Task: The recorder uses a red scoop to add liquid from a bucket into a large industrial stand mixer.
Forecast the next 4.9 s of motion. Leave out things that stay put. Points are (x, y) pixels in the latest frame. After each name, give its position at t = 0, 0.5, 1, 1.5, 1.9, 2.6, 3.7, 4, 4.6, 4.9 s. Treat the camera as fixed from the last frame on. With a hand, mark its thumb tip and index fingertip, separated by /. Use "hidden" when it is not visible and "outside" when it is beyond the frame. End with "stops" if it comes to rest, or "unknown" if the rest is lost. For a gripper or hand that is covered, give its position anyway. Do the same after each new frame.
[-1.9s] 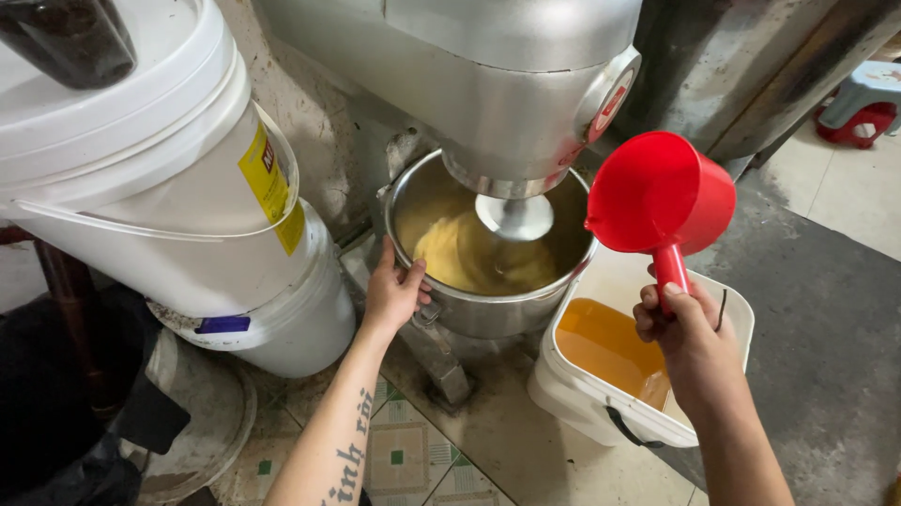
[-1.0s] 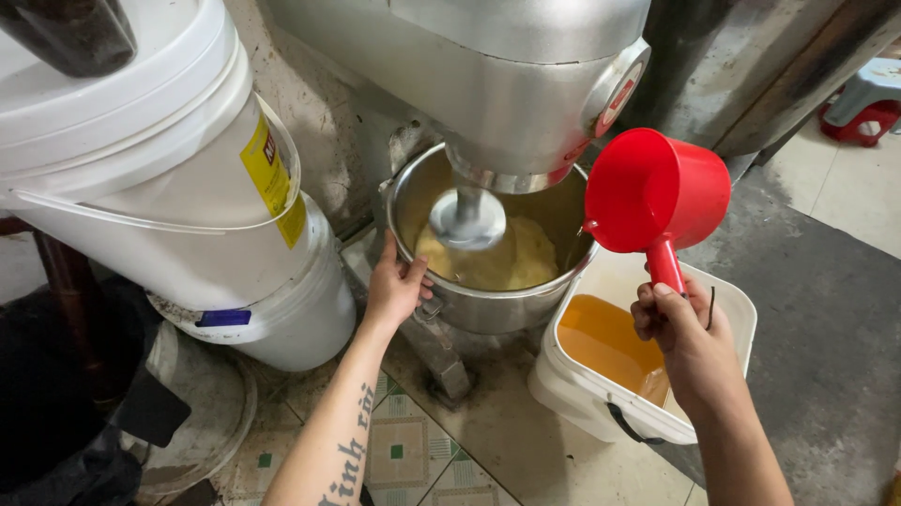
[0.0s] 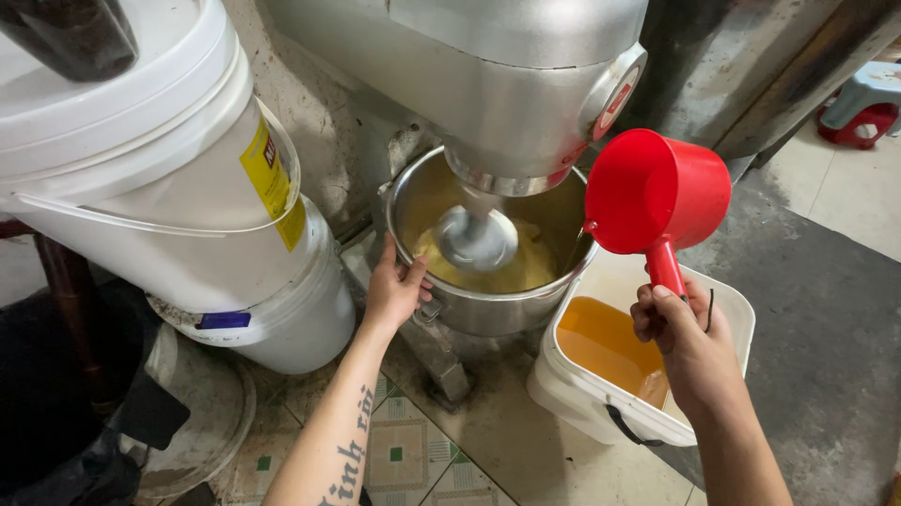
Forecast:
red plastic scoop: (656, 198) (679, 210) (724, 211) (718, 209) (707, 205) (665, 199) (655, 199) stops
right hand: (662, 291)/(649, 270) (701, 281)/(664, 270) (744, 280)/(705, 268) (740, 281)/(704, 266) (729, 281)/(693, 267) (674, 291)/(658, 275) (661, 293)/(649, 271) (661, 293)/(650, 269) (660, 294)/(651, 270) (675, 286)/(651, 274)

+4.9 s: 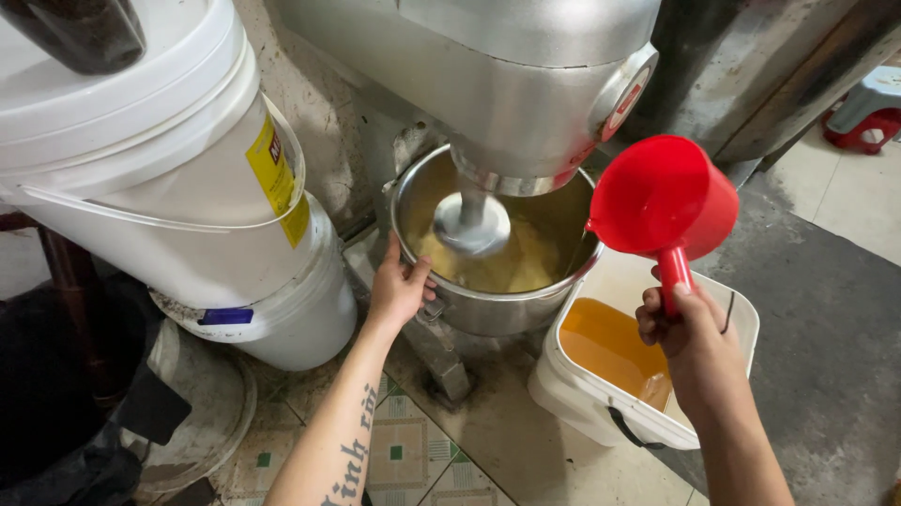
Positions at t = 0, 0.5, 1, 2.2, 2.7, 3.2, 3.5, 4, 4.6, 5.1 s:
red plastic scoop: (664, 204) (732, 231) (656, 339) (669, 290) (714, 251) (738, 229) (732, 220) (705, 210) (678, 211) (669, 212)
right hand: (681, 289)/(657, 277) (761, 287)/(717, 282) (660, 355)/(662, 379) (701, 310)/(688, 327) (748, 295)/(712, 301) (756, 294)/(722, 284) (748, 292)/(717, 277) (715, 293)/(689, 275) (685, 294)/(671, 277) (673, 296)/(662, 281)

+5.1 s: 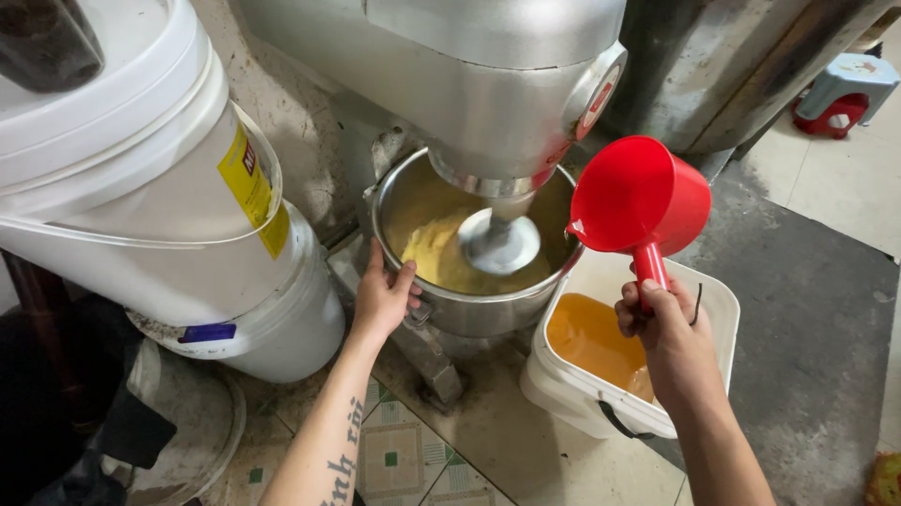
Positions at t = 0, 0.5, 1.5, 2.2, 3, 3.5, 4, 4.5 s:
red plastic scoop: (641, 202) (640, 202) (645, 206) (669, 204) (661, 202) (650, 204) (643, 204) (641, 203)
right hand: (648, 284)/(637, 270) (647, 285)/(637, 270) (669, 274)/(643, 265) (690, 277)/(661, 266) (682, 283)/(650, 264) (667, 287)/(642, 273) (654, 291)/(639, 280) (652, 291)/(638, 279)

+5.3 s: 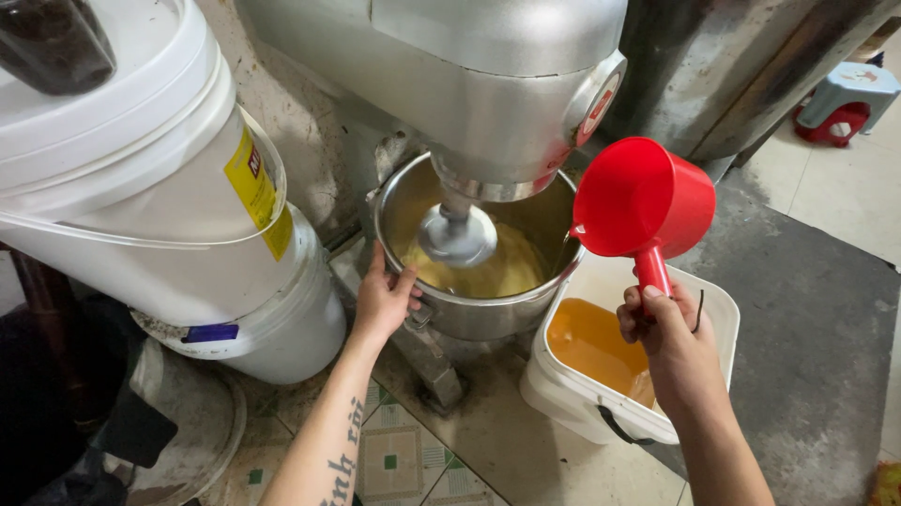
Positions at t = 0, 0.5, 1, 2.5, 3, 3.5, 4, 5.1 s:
red plastic scoop: (645, 204) (655, 210) (680, 210) (670, 205) (645, 207) (641, 206) (640, 204) (643, 211)
right hand: (651, 292)/(638, 284) (681, 284)/(647, 271) (704, 282)/(673, 271) (688, 285)/(662, 270) (655, 285)/(642, 270) (645, 284)/(637, 273) (645, 286)/(638, 273) (670, 272)/(641, 272)

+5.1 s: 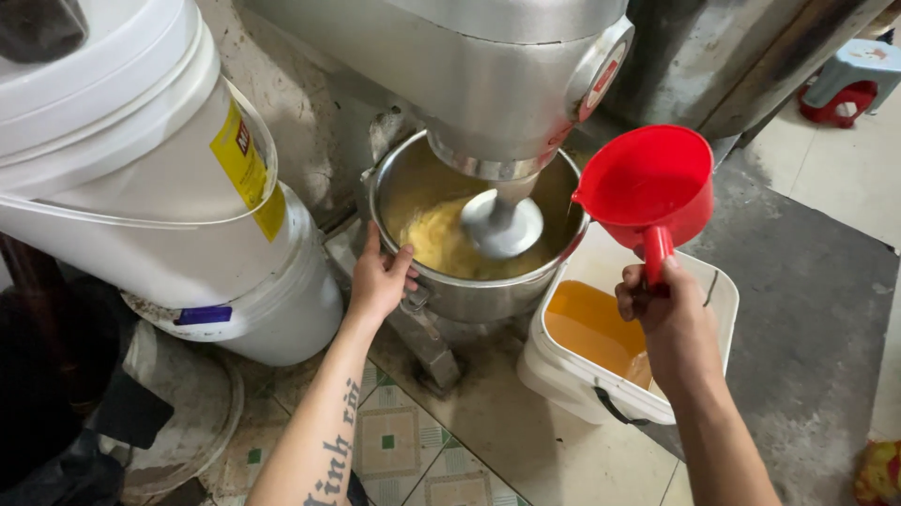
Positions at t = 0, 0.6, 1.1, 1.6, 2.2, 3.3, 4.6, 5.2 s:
red plastic scoop: (646, 193) (652, 173) (674, 160) (666, 159) (649, 167) (654, 162) (680, 168) (692, 162)
right hand: (673, 255)/(642, 255) (686, 245)/(652, 236) (697, 235)/(670, 228) (680, 239)/(661, 228) (657, 248)/(642, 242) (656, 245)/(647, 240) (702, 235)/(674, 230) (720, 235)/(687, 226)

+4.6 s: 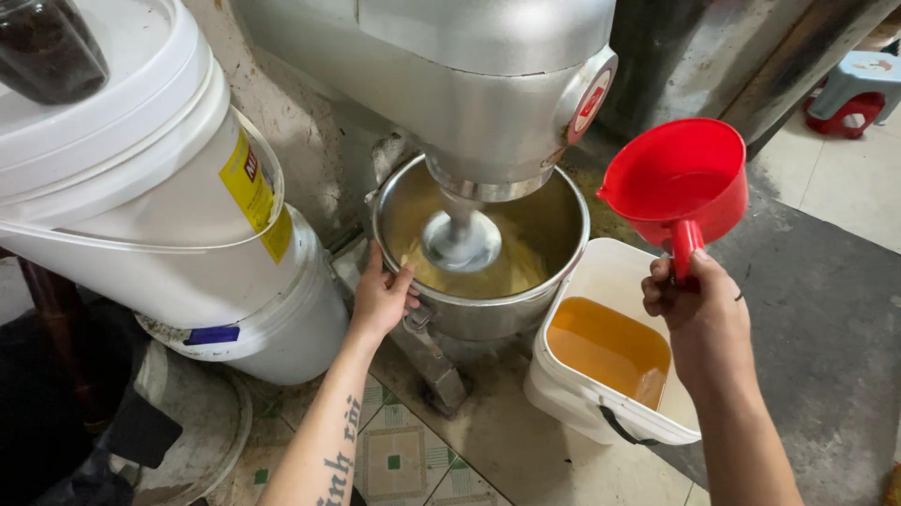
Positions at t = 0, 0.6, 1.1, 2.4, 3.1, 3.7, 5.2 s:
red plastic scoop: (676, 187) (687, 182) (685, 182) (645, 186) (648, 182) (648, 184) (682, 185)
right hand: (700, 254)/(672, 248) (717, 254)/(685, 245) (714, 254)/(682, 243) (659, 268)/(644, 261) (660, 267)/(645, 261) (665, 267)/(646, 262) (718, 250)/(685, 242)

